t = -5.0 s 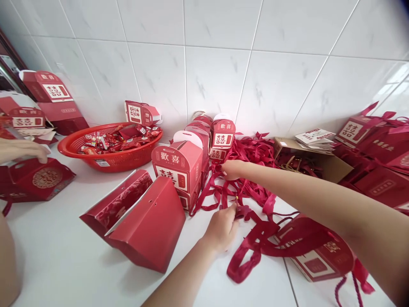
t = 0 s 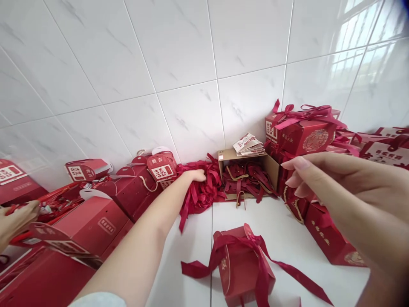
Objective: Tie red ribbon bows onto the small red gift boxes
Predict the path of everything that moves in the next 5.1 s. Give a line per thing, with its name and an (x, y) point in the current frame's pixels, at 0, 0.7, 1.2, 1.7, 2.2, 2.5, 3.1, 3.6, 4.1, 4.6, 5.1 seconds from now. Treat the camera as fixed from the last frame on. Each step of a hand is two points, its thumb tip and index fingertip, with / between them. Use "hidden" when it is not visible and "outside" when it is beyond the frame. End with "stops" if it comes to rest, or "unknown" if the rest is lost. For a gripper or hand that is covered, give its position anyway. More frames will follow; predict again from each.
small red gift box with cord handles: (243, 266) (243, 266) (207, 263) (198, 272) (189, 278) (189, 278) (197, 257) (196, 256) (198, 265) stops
red satin ribbon: (220, 246) (220, 246) (220, 246) (220, 246) (220, 246) (220, 246) (225, 216) (222, 217) (226, 213) (233, 200) (234, 198)
red satin ribbon strip: (263, 273) (263, 273) (263, 273) (234, 287) (232, 119) (247, 129) stops
left hand: (212, 168)/(210, 167) (121, 264)/(134, 219) (191, 261)/(179, 254) (181, 281)/(170, 267) (138, 303)/(155, 262) (170, 269)/(174, 251) (198, 244)/(192, 226) (195, 237)/(181, 237) (187, 276)/(195, 269) (189, 208)/(195, 192) (169, 191)/(181, 186)

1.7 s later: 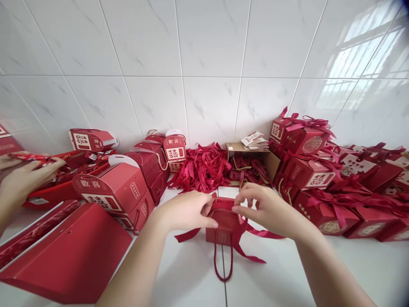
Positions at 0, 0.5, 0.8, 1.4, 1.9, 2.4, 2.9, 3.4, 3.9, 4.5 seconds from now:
small red gift box with cord handles: (224, 223) (221, 224) (221, 224) (226, 212) (227, 210) (234, 212) stops
red satin ribbon: (224, 211) (224, 211) (224, 211) (230, 198) (227, 199) (232, 195) (243, 185) (252, 182) (259, 191) (261, 193)
red satin ribbon strip: (239, 244) (248, 115) (263, 128) stops
left hand: (216, 225)/(204, 218) (193, 231)/(195, 212) (207, 217)/(201, 210) (222, 207)/(210, 196) (218, 202)/(202, 203) (211, 229)/(213, 227) (214, 180)/(214, 170) (209, 161)/(211, 161) (211, 161)/(214, 162) (205, 162)/(208, 161)
right hand: (239, 215)/(239, 223) (297, 153)/(328, 129) (252, 205)/(251, 200) (237, 207)/(240, 198) (239, 197)/(249, 204) (250, 217)/(243, 212) (248, 174)/(241, 175) (261, 164)/(258, 168) (274, 161)/(271, 164) (295, 155)/(286, 160)

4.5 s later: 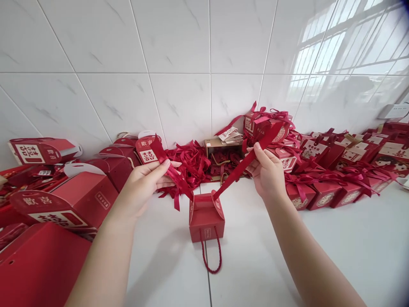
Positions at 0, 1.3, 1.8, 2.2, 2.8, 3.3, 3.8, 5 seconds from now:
red satin ribbon: (227, 183) (225, 194) (231, 195) (234, 197) (231, 211) (208, 186) (202, 193) (217, 224)
left hand: (172, 161)/(179, 160) (165, 159)/(176, 161) (168, 162)/(177, 161) (168, 168)/(178, 167) (191, 175)/(199, 190) (208, 184)/(205, 201) (207, 189)/(215, 201) (192, 227)/(188, 222)
right hand: (255, 145)/(250, 150) (258, 146)/(254, 156) (268, 143)/(261, 153) (270, 142)/(266, 150) (231, 163)/(229, 165) (216, 182)/(206, 184) (220, 185)/(204, 177) (244, 212)/(244, 216)

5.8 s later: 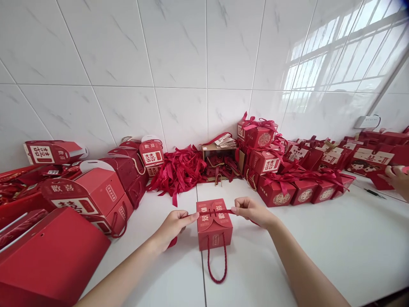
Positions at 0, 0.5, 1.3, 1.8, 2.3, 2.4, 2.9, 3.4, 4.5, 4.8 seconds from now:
small red gift box with cord handles: (213, 224) (213, 224) (214, 226) (213, 228) (219, 228) (221, 228) (215, 231) (217, 230) (216, 234) (215, 233)
red satin ribbon: (213, 212) (213, 213) (223, 205) (217, 206) (219, 207) (218, 207) (218, 204) (223, 204) (219, 208) (216, 208)
left hand: (200, 212)/(180, 221) (198, 214)/(184, 220) (209, 204)/(211, 199) (209, 207)/(203, 198) (214, 215)/(201, 221) (213, 211)/(199, 220) (219, 207)/(227, 202) (215, 207)/(215, 210) (216, 210)/(215, 210) (212, 203)/(210, 202)
right hand: (230, 208)/(243, 212) (235, 206)/(243, 214) (233, 205)/(232, 212) (219, 207)/(222, 213) (221, 206)/(225, 214) (219, 207)/(224, 214) (214, 217)/(216, 223) (220, 205)/(231, 211) (219, 208)/(219, 221) (218, 209)/(216, 223)

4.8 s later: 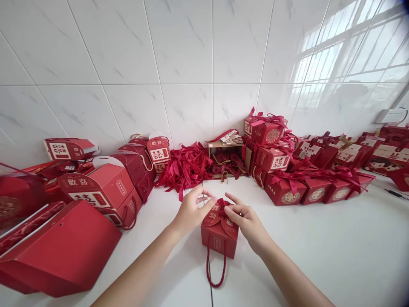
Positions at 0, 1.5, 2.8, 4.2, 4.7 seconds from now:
small red gift box with cord handles: (220, 230) (215, 249) stops
red satin ribbon: (221, 206) (213, 234) (216, 237) (216, 230) (214, 230)
left hand: (218, 200)/(215, 199) (205, 232)/(214, 232) (209, 235)/(202, 235) (222, 232)/(215, 224) (220, 223)/(215, 226)
right hand: (223, 206)/(221, 220) (220, 228)/(213, 228) (232, 235)/(212, 251) (230, 220)/(233, 214) (225, 220)/(239, 228)

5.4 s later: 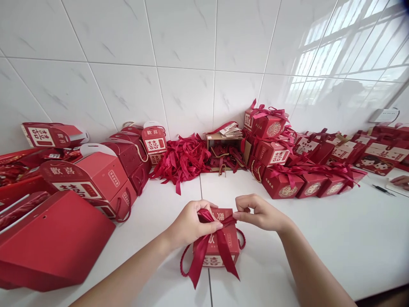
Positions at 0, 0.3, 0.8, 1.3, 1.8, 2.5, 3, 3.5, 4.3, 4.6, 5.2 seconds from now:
small red gift box with cord handles: (216, 240) (215, 230) (224, 204) (249, 187) (235, 181) stops
red satin ribbon: (216, 225) (213, 213) (222, 192) (250, 177) (242, 175) stops
small red gift box with cord handles: (86, 177) (86, 177) (86, 177) (86, 177) (86, 177) (96, 178) (131, 178) (188, 210) (191, 211) stops
long red satin ribbon: hidden hidden hidden hidden (187, 175) (246, 163) (254, 186) (266, 216) (241, 214) stops
left hand: (222, 224)/(212, 223) (217, 212)/(208, 211) (194, 191)/(192, 184) (182, 190)/(185, 181) (192, 178)/(195, 175) (103, 162)/(53, 153) (137, 170)/(113, 136) (183, 190)/(194, 185) (197, 196)/(200, 198) (197, 199)/(199, 195) (199, 196)/(207, 192)
right hand: (231, 215)/(249, 218) (230, 224)/(225, 197) (231, 211)/(224, 188) (251, 194)/(256, 167) (195, 187)/(191, 157) (261, 147)/(253, 140) unknown

